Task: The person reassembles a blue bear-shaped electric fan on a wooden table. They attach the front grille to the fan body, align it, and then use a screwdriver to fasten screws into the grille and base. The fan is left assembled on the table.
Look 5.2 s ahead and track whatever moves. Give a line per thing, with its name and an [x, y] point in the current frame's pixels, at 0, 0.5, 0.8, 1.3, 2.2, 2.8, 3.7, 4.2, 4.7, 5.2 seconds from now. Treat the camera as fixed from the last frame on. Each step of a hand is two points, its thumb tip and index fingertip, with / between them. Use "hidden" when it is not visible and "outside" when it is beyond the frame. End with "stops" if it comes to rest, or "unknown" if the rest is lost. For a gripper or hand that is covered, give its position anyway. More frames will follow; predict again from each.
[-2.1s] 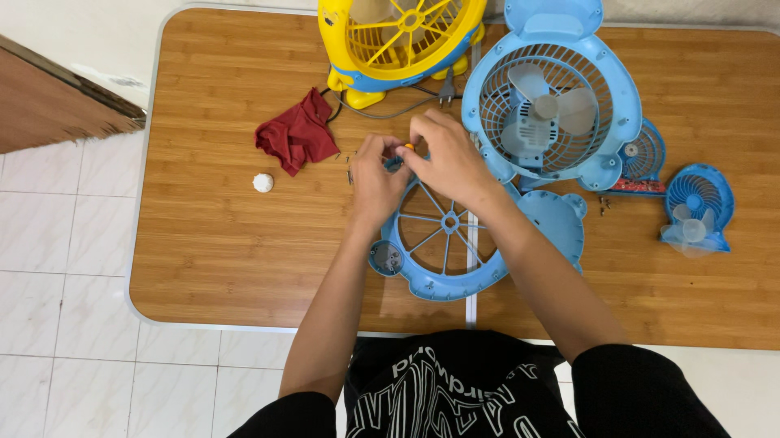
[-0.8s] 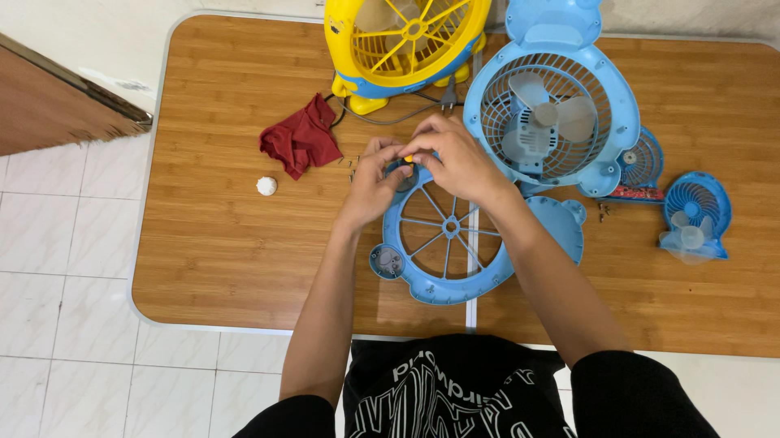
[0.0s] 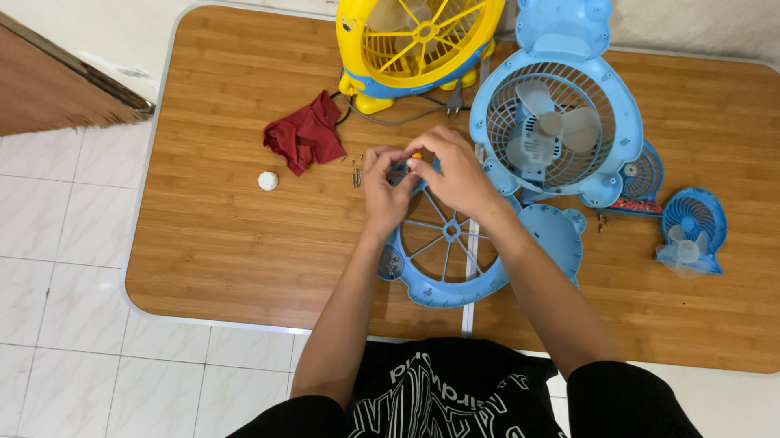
black and orange screwdriver: [414, 159] [414, 166] [416, 165] [414, 163] [408, 167] [418, 165] [421, 163] [413, 167] [419, 165] [351, 158]
left hand: [420, 172]/[409, 157] [417, 172]/[417, 155] [419, 173]/[408, 157] [415, 175]/[418, 155] [417, 174]/[415, 158] [422, 181]/[416, 165] [419, 179]/[413, 164] [413, 179]/[411, 164] [418, 180]/[414, 164] [363, 165]/[360, 164]
right hand: [412, 165]/[411, 153] [417, 161]/[418, 155] [404, 167]/[423, 157] [418, 164]/[409, 155] [414, 166]/[410, 159] [411, 170]/[428, 159] [414, 161]/[432, 154] [418, 164]/[416, 156] [411, 162]/[432, 158] [395, 160]/[406, 156]

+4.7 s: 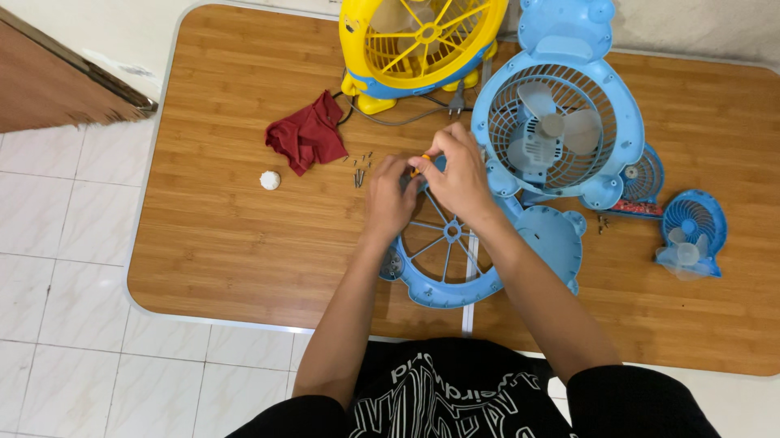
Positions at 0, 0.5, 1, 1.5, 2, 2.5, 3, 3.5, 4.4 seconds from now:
black and orange screwdriver: [420, 164] [353, 157] [315, 174] [320, 174] [315, 181] [373, 218] [369, 210] [361, 200] [365, 204]
small metal screw: hidden hidden hidden hidden [368, 171] [404, 223] [399, 209] [399, 206] [396, 214]
left hand: [419, 179]/[415, 164] [364, 164]/[362, 163] [328, 181]/[296, 163] [333, 180]/[297, 158] [329, 184]/[293, 167] [383, 223]/[351, 201] [379, 215]/[349, 195] [373, 206]/[339, 182] [377, 212]/[347, 184]
right hand: [413, 162]/[434, 157] [397, 159]/[408, 155] [378, 165]/[375, 158] [369, 172]/[368, 166] [371, 173]/[371, 166] [408, 228]/[409, 224] [407, 211]/[404, 201] [400, 214]/[406, 190] [397, 219]/[403, 195]

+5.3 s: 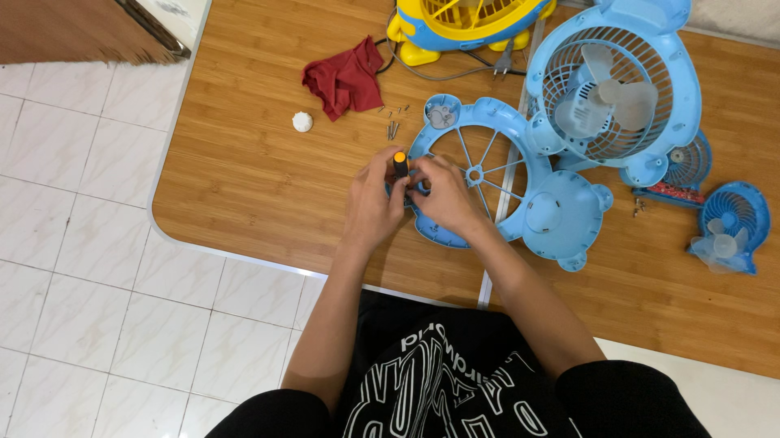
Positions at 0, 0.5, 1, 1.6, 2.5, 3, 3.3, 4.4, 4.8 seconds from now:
left hand: [402, 180]/[399, 147] [403, 180]/[401, 149] [403, 185]/[407, 163] [420, 177]/[407, 159] [416, 177]/[401, 161] [410, 188]/[415, 163] [415, 188]/[403, 163] [412, 184]/[400, 167] [409, 185]/[409, 165]
right hand: [410, 190]/[407, 169] [411, 193]/[409, 173] [422, 168]/[410, 154] [408, 175]/[425, 159] [401, 176]/[421, 166] [413, 174]/[404, 167] [406, 181]/[414, 171] [400, 180]/[420, 168] [415, 175]/[403, 168]

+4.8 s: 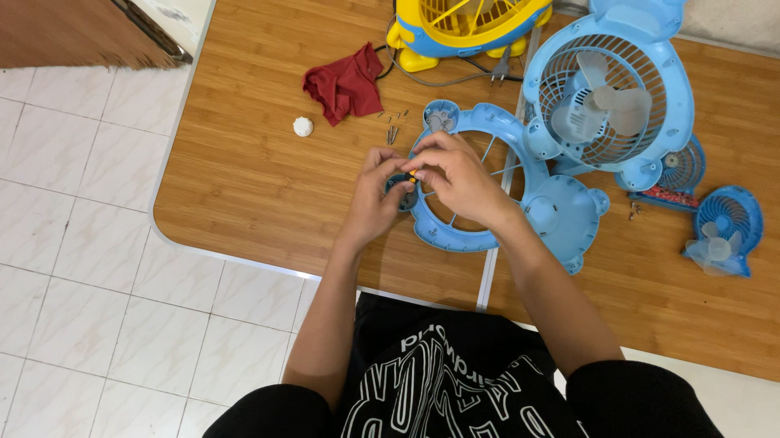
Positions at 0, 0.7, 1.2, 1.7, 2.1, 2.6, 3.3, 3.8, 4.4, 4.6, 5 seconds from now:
right hand: [417, 175]/[406, 169] [414, 179]/[422, 168] [416, 175]/[405, 171] [407, 181]/[421, 172] [416, 175]/[407, 168] [414, 180]/[422, 171] [413, 177]/[413, 167] [405, 175]/[419, 168] [412, 174]/[413, 170] [402, 176]/[416, 170] [420, 159]/[424, 153]

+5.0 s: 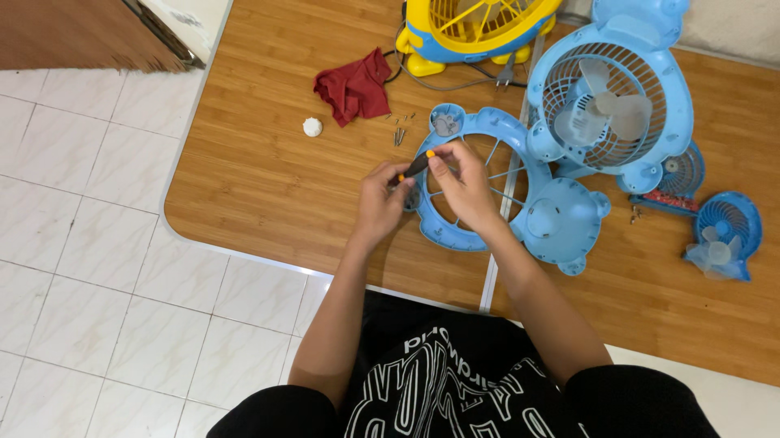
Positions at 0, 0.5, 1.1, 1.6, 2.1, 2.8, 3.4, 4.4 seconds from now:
black and orange screwdriver: [413, 169] [376, 151] [373, 151] [372, 163] stops
blue bear-shaped front grille: [478, 181] [476, 178] [475, 178] [476, 181] [461, 181] [424, 171] [473, 137] [661, 76]
left hand: [412, 182]/[412, 167] [367, 163]/[365, 149] [369, 161]/[363, 147] [370, 164]/[355, 142] [405, 167]/[395, 137] [366, 149]/[356, 118] [397, 141]/[377, 121] [583, 161]/[630, 133]
right hand: [430, 159]/[433, 153] [452, 175]/[455, 160] [450, 175]/[452, 165] [455, 171]/[453, 167] [440, 178]/[433, 169] [401, 167]/[397, 158] [477, 198]/[486, 179] [663, 151]/[661, 128]

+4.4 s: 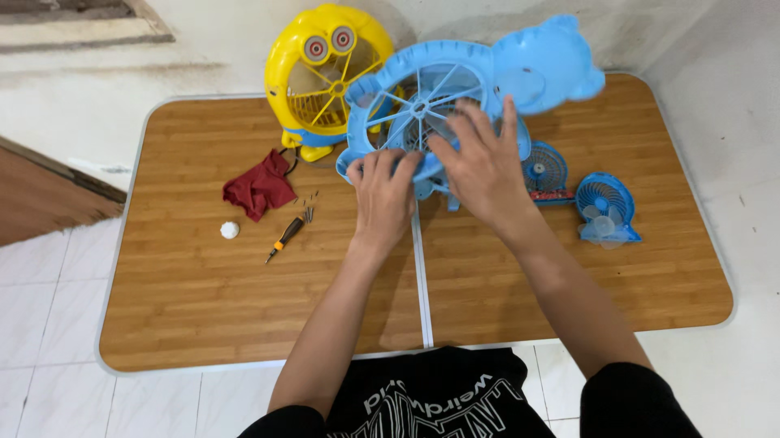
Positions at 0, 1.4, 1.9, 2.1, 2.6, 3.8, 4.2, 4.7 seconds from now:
blue bear-shaped front grille: [422, 109] [461, 111] [461, 120] [461, 123] [459, 129] [450, 143] stops
blue bear-shaped fan body: [448, 128] [448, 128] [460, 128] [460, 131] [457, 137] [448, 150] stops
left hand: [406, 179]/[419, 152] [414, 121]/[390, 97] [416, 130]/[390, 108] [416, 135]/[390, 116] [415, 140]/[390, 119] [405, 151]/[383, 123] stops
right hand: [450, 157]/[435, 143] [509, 116]/[524, 115] [508, 120]/[518, 115] [507, 121]/[515, 116] [506, 127]/[521, 119] [496, 152]/[519, 133] [497, 150]/[513, 128] [497, 147]/[513, 122]

